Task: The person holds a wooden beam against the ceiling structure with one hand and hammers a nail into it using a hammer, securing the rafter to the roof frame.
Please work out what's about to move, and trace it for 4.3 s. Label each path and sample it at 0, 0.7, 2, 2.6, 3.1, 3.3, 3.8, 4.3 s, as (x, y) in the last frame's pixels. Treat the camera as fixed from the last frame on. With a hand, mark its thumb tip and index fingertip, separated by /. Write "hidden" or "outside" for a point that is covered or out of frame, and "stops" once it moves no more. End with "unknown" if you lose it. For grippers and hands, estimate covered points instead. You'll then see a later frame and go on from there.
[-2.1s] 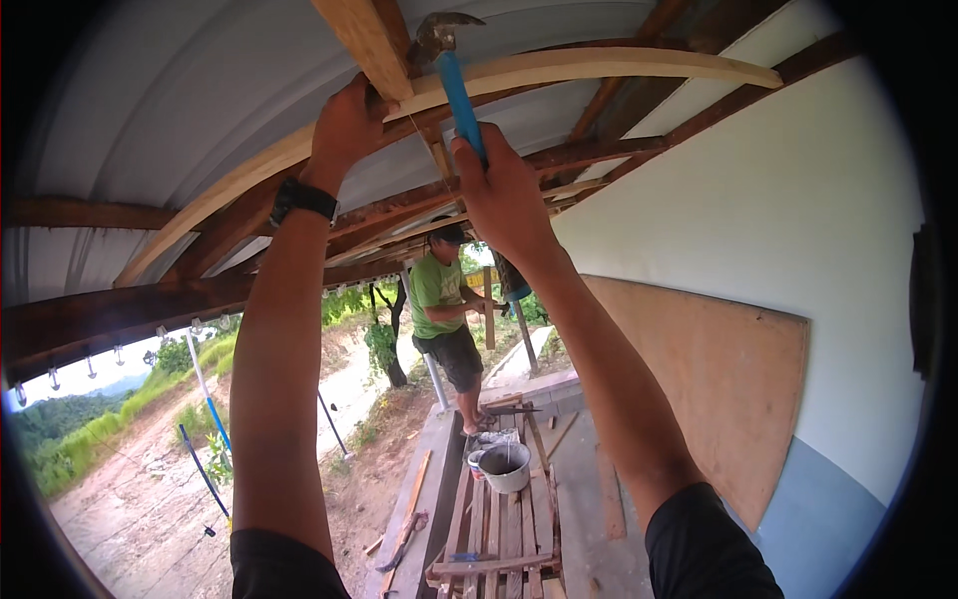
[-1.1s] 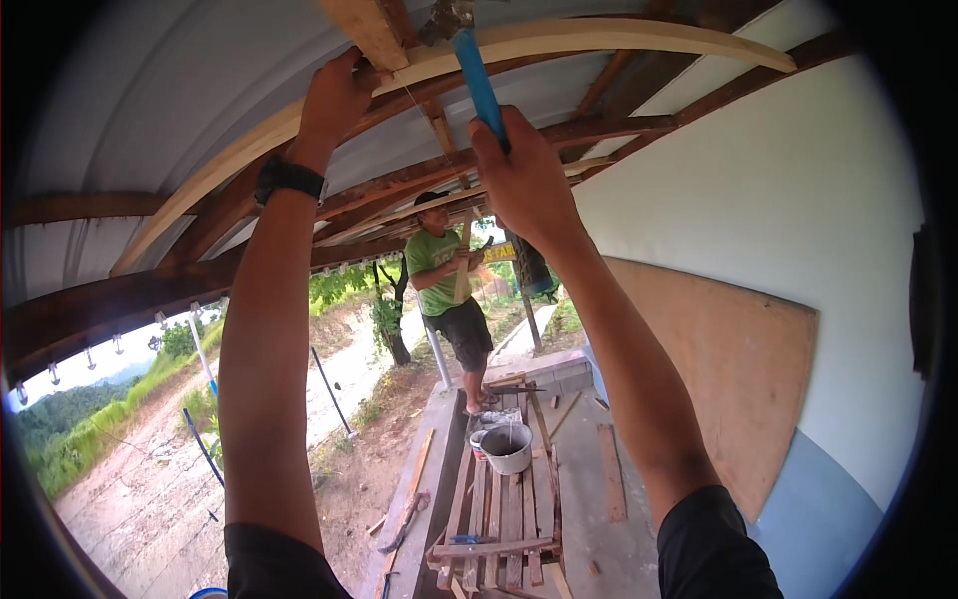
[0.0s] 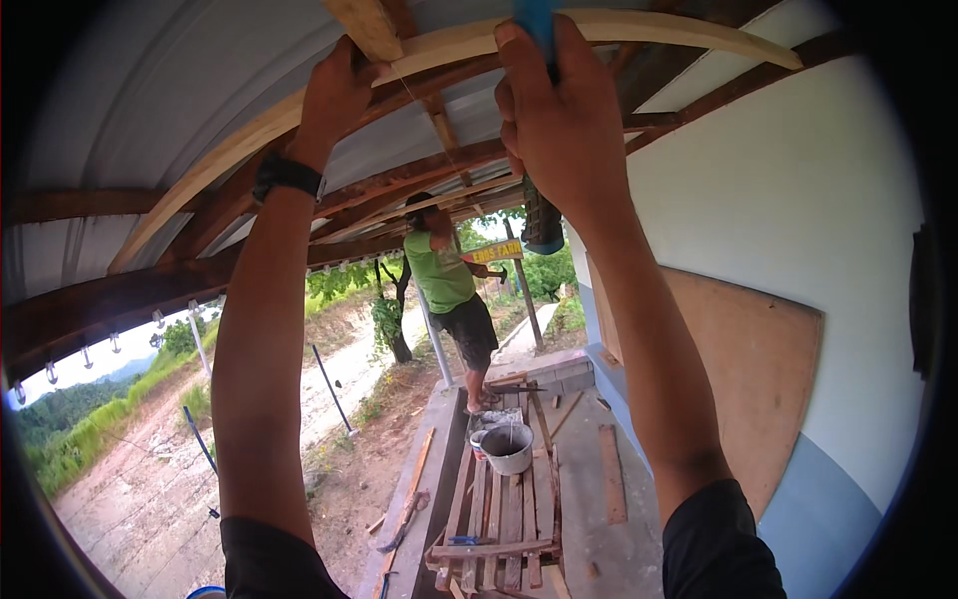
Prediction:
claw hammer with blue and black handle: (539, 52) (498, 86) (509, 91) (563, 55) (479, 93) (509, 77) (533, 236) (581, 286)
left hand: (386, 63)/(369, 39) (370, 52)/(365, 21) (368, 55)/(359, 32) (373, 51)/(364, 28) (368, 51)/(359, 30) (370, 54)/(363, 31) (379, 81)/(367, 39) (353, 96)/(341, 58)
right hand: (503, 37)/(508, 62) (484, 107)/(491, 119) (491, 103)/(498, 113) (519, 53)/(518, 76) (474, 91)/(486, 106) (479, 86)/(491, 105) (517, 255)/(533, 263) (568, 309)/(580, 323)

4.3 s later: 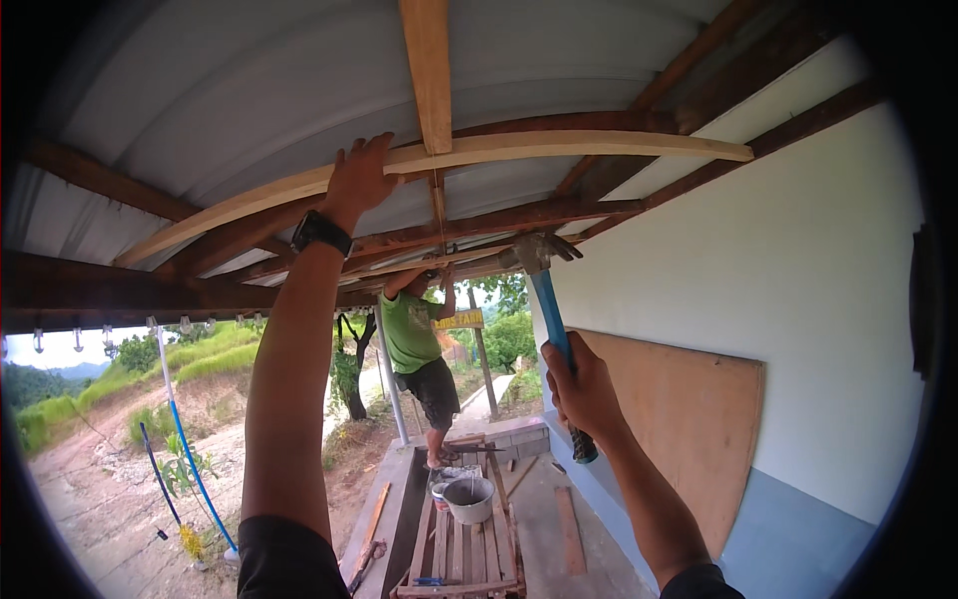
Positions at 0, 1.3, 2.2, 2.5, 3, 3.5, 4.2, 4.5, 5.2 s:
claw hammer with blue and black handle: (557, 335) (523, 201) (616, 358) (642, 398) (650, 413) (607, 382) (642, 156) outside hidden
left hand: (393, 170)/(389, 135) (369, 170)/(381, 145) (367, 168)/(381, 143) (378, 184)/(370, 147) (368, 170)/(378, 146) (387, 190)/(376, 143) outside outside outside
right hand: (548, 350)/(555, 362) (519, 184)/(505, 197) (602, 368)/(594, 373) (621, 413)/(616, 411) (631, 431)/(626, 425) (599, 407)/(593, 400) (619, 189)/(615, 181) outside unknown

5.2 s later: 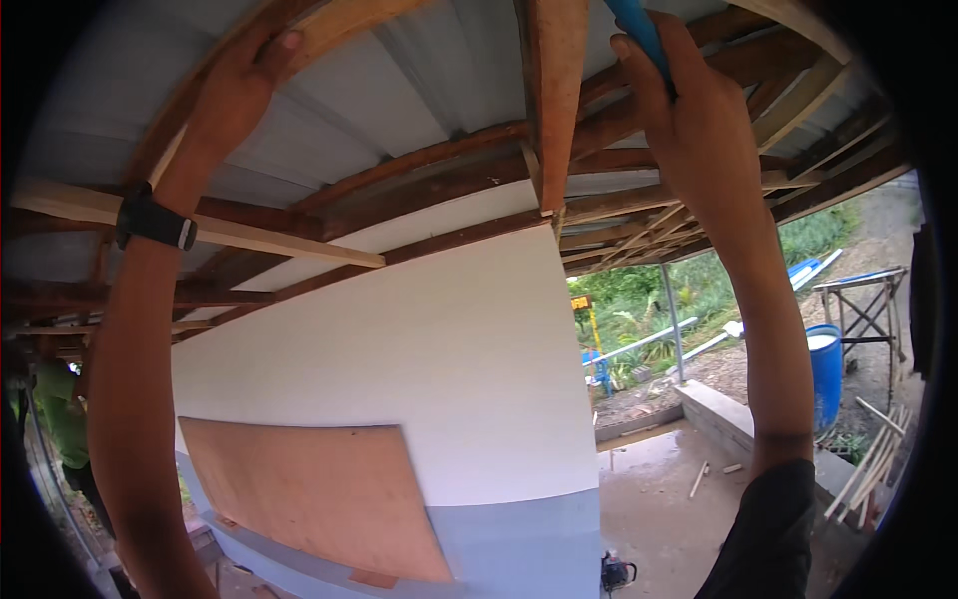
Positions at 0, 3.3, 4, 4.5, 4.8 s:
claw hammer with blue and black handle: (644, 37) outside (886, 410) (846, 519) (845, 520)
right hand: (632, 52)/(647, 49) outside (836, 456)/(837, 454) (815, 542)/(813, 550) (815, 546)/(814, 550)

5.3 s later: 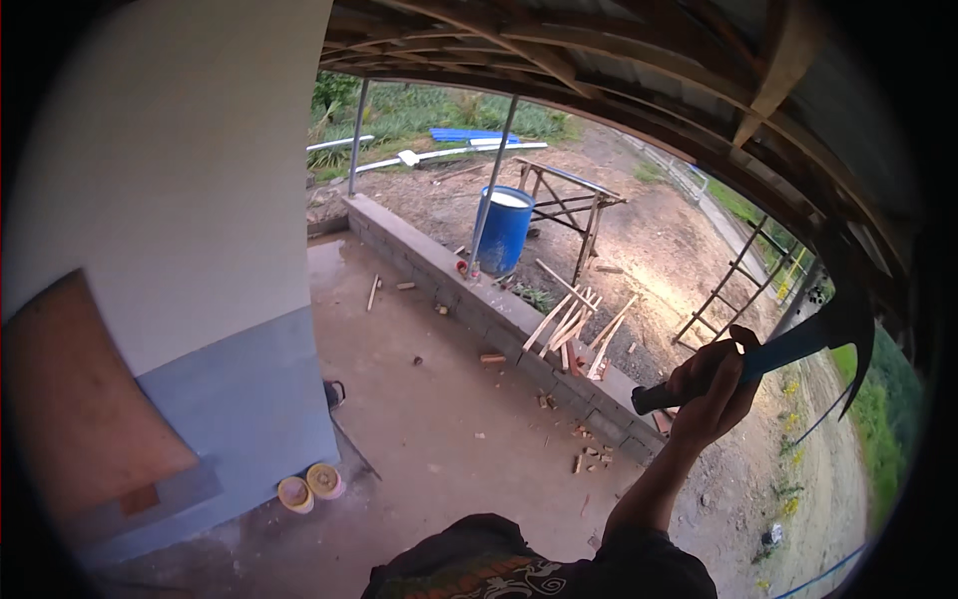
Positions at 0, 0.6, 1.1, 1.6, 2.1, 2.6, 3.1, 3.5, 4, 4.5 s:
claw hammer with blue and black handle: (756, 364) (410, 423) (384, 464) (365, 495) (350, 518) (377, 570) outside outside hidden hidden
left hand: (314, 505)/(299, 479) outside outside outside outside outside outside (432, 582)/(433, 579) outside (401, 584)/(404, 584)
right hand: (739, 353)/(734, 328) (404, 431)/(414, 437) (447, 486)/(452, 480) (426, 467)/(430, 462) (355, 525)/(360, 520) (385, 567)/(377, 561) outside outside outside outside

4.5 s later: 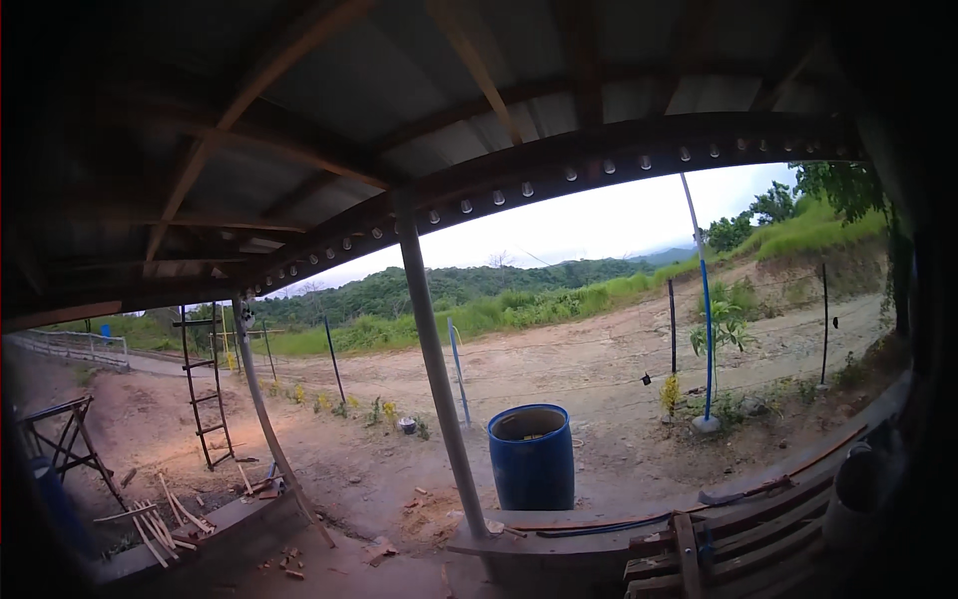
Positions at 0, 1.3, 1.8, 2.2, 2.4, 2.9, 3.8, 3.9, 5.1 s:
claw hammer with blue and black handle: hidden outside hidden hidden hidden (434, 444) (467, 76) (469, 72) (525, 4)
metal nail: hidden hidden hidden (224, 322) hidden hidden outside outside outside
right hand: outside outside outside outside outside (429, 454)/(426, 458) (470, 80)/(455, 82) (471, 77)/(457, 80) outside/(507, 11)

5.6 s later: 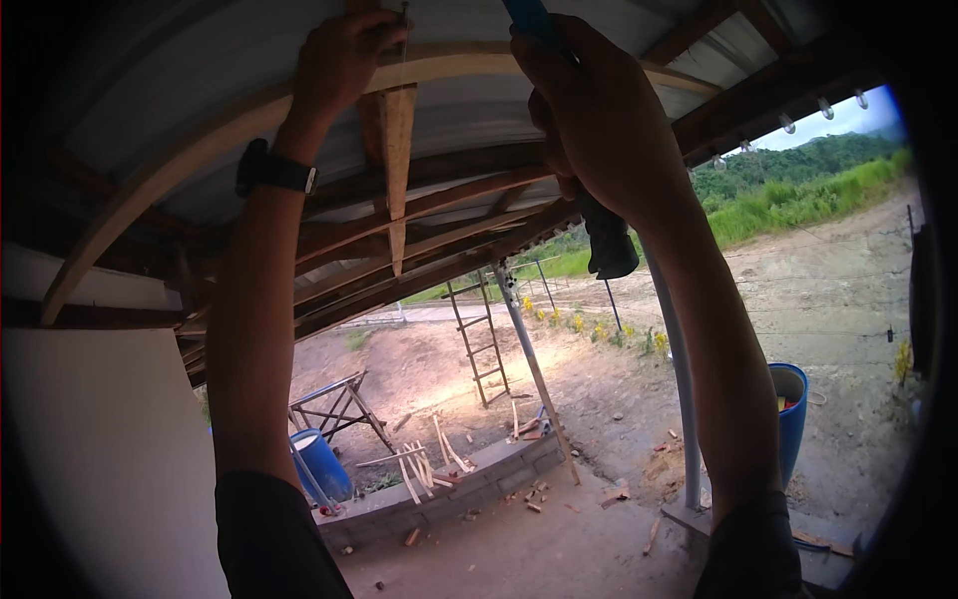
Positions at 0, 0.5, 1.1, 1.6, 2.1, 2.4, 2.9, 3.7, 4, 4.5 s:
claw hammer with blue and black handle: (542, 42) (548, 58) (548, 73) (594, 32) outside (514, 60) (623, 15) (535, 59) (552, 26) (588, 34)
left hand: (403, 30)/(397, 22) (408, 12)/outside (425, 16)/(411, 5) (317, 120)/(286, 77) (298, 127)/(261, 112) (299, 127)/(260, 112) (306, 120)/(269, 107) (409, 42)/(392, 51) (403, 39)/(386, 58) (415, 46)/(391, 51)
right hand: (511, 53)/(516, 72) (523, 75)/(528, 81) (528, 80)/(534, 98) (570, 13)/(564, 59) outside (522, 53)/(525, 58) outside/(606, 23) (521, 84)/(526, 90) (529, 60)/(530, 49) (528, 20)/(542, 41)

